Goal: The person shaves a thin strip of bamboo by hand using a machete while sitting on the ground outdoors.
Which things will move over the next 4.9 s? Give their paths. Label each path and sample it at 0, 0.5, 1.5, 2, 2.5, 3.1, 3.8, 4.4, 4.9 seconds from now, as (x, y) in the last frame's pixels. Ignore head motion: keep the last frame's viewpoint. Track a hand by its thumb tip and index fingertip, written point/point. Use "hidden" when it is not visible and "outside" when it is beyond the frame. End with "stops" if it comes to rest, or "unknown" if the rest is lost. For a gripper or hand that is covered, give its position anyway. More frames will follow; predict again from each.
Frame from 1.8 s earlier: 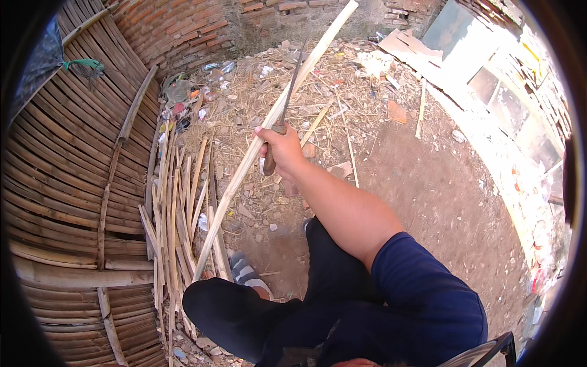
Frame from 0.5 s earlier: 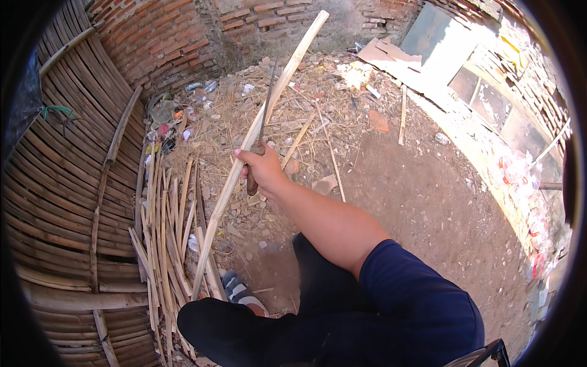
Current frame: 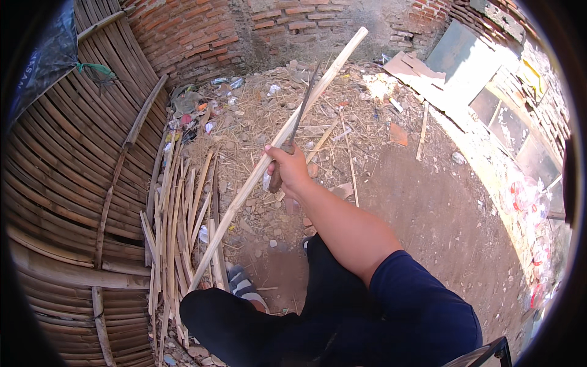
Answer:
long thin bamboo strip: (264, 162) (260, 166) (217, 178) (216, 168) (222, 186) (220, 181) (220, 177) (226, 179) (225, 181)
machete: (297, 124) (300, 122) (249, 123) (225, 162) (206, 206) (205, 208) (225, 161) (227, 160) (207, 214)
right hand: (267, 147)/(275, 143) (271, 145)/(276, 144) (259, 168)/(267, 160) (256, 187)/(264, 175) (250, 212)/(254, 196) (250, 209)/(253, 195) (260, 185)/(264, 171) (259, 183)/(265, 171) (252, 212)/(252, 196)

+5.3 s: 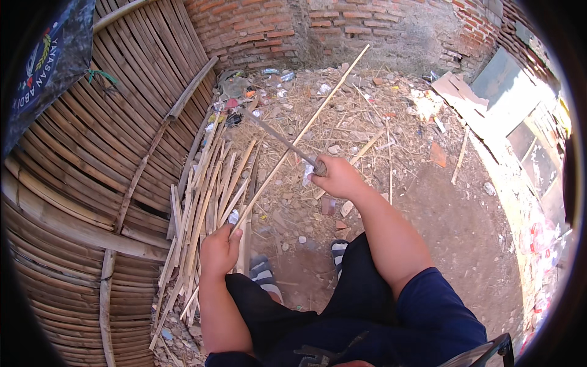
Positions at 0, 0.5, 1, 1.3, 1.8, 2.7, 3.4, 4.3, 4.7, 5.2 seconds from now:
long thin bamboo strip: (273, 172) (273, 169) (272, 172) (274, 172) (271, 169) (277, 175) (252, 160) (260, 167) stops
machete: (289, 145) (319, 128) (308, 122) (281, 162) (322, 122) (276, 158) (269, 160) (274, 155) (251, 179) (267, 166)
left hand: (239, 231)/(234, 231) (237, 232)/(232, 230) (237, 232)/(231, 233) (241, 231)/(235, 230) (239, 234)/(231, 233) (238, 234)/(232, 234) (220, 211)/(214, 217) (216, 225)/(209, 234) stops
right hand: (310, 180)/(318, 169) (319, 165)/(327, 157) (317, 163)/(326, 155) (307, 189)/(312, 176) (320, 159)/(331, 154) (307, 185)/(312, 173) (301, 191)/(306, 178) (303, 187)/(308, 172) (298, 202)/(299, 188) (304, 193)/(307, 183)

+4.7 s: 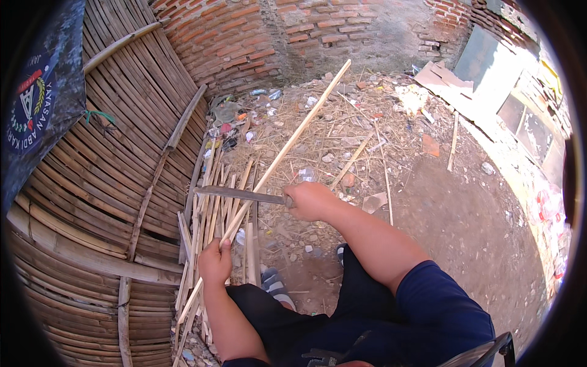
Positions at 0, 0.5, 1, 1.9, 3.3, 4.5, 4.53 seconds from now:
machete: (248, 195) (261, 182) (287, 143) (257, 191) (246, 211) (243, 217) (244, 209)
right hand: (294, 211)/(293, 198) (298, 202)/(300, 192) (305, 180)/(313, 172) (295, 210)/(297, 197) (289, 213)/(294, 202) (288, 218)/(288, 204) (287, 218)/(288, 204)

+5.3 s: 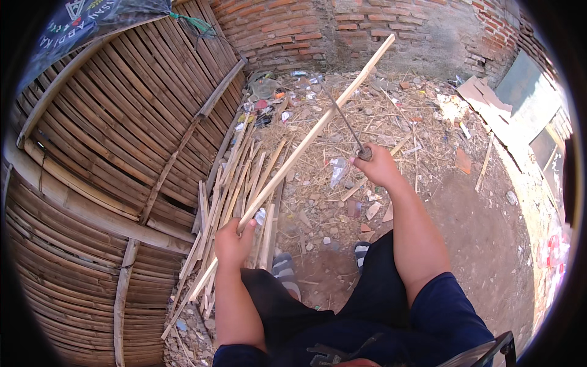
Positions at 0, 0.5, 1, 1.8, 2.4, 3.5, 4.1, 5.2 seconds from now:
long thin bamboo strip: (288, 165) (296, 182) (295, 180) (295, 185) (297, 168) (292, 158) (286, 154) (294, 175)
machete: (347, 122) (308, 154) (312, 155) (307, 166) (314, 154) (312, 141) (305, 154) (344, 123)
right hand: (350, 164)/(356, 156) (333, 186)/(340, 176) (338, 182)/(346, 173) (335, 193)/(341, 179) (333, 187)/(344, 176) (333, 177)/(342, 168) (328, 188)/(336, 176) (346, 160)/(355, 155)

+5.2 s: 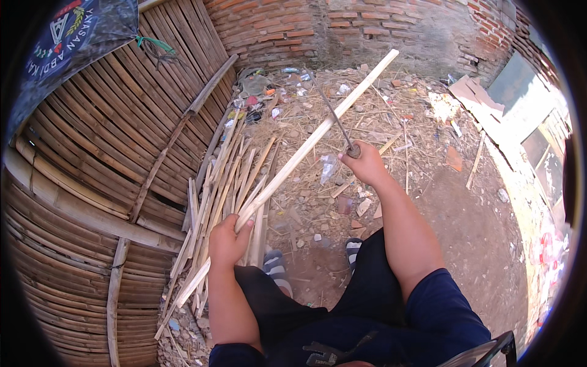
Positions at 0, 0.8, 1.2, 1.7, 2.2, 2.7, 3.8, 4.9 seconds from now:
long thin bamboo strip: (286, 171) (280, 173) (272, 157) (269, 159) (274, 160) (279, 170) (280, 164) (292, 174)
machete: (337, 119) (298, 163) (338, 124) (291, 159) (276, 183) (304, 149) (273, 183) (271, 185)
left hand: (250, 221)/(239, 225) (246, 218)/(234, 216) (234, 215)/(223, 215) (233, 215)/(228, 212) (239, 216)/(234, 215) (242, 214)/(231, 214) (244, 213)/(236, 216) (251, 216)/(241, 215)
right hand: (338, 157)/(347, 151) (325, 194)/(332, 180) (341, 162)/(351, 157) (322, 186)/(329, 175) (315, 205)/(317, 190) (324, 186)/(333, 173) (311, 202)/(316, 188) (309, 205)/(316, 191)

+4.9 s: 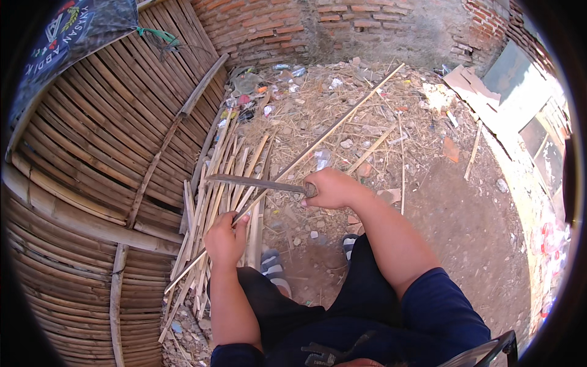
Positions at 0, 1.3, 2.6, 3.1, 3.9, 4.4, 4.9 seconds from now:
long thin bamboo strip: (284, 172) (286, 171) (278, 174) (274, 160) (285, 174) (277, 173) (275, 172)
machete: (264, 184) (277, 170) (330, 120) (322, 116) (302, 150) (321, 125) (321, 125)
left hand: (244, 216)/(235, 215) (243, 219)/(234, 219) (244, 223)/(235, 223) (244, 222)/(237, 227) (252, 226)/(241, 229) (246, 226)/(236, 229) (244, 225)/(235, 228)
right hand: (303, 203)/(310, 188) (314, 193)/(321, 179) (332, 157)/(341, 150) (327, 156)/(340, 147) (320, 185)/(327, 166) (330, 165)/(343, 155) (331, 166)/(340, 156)

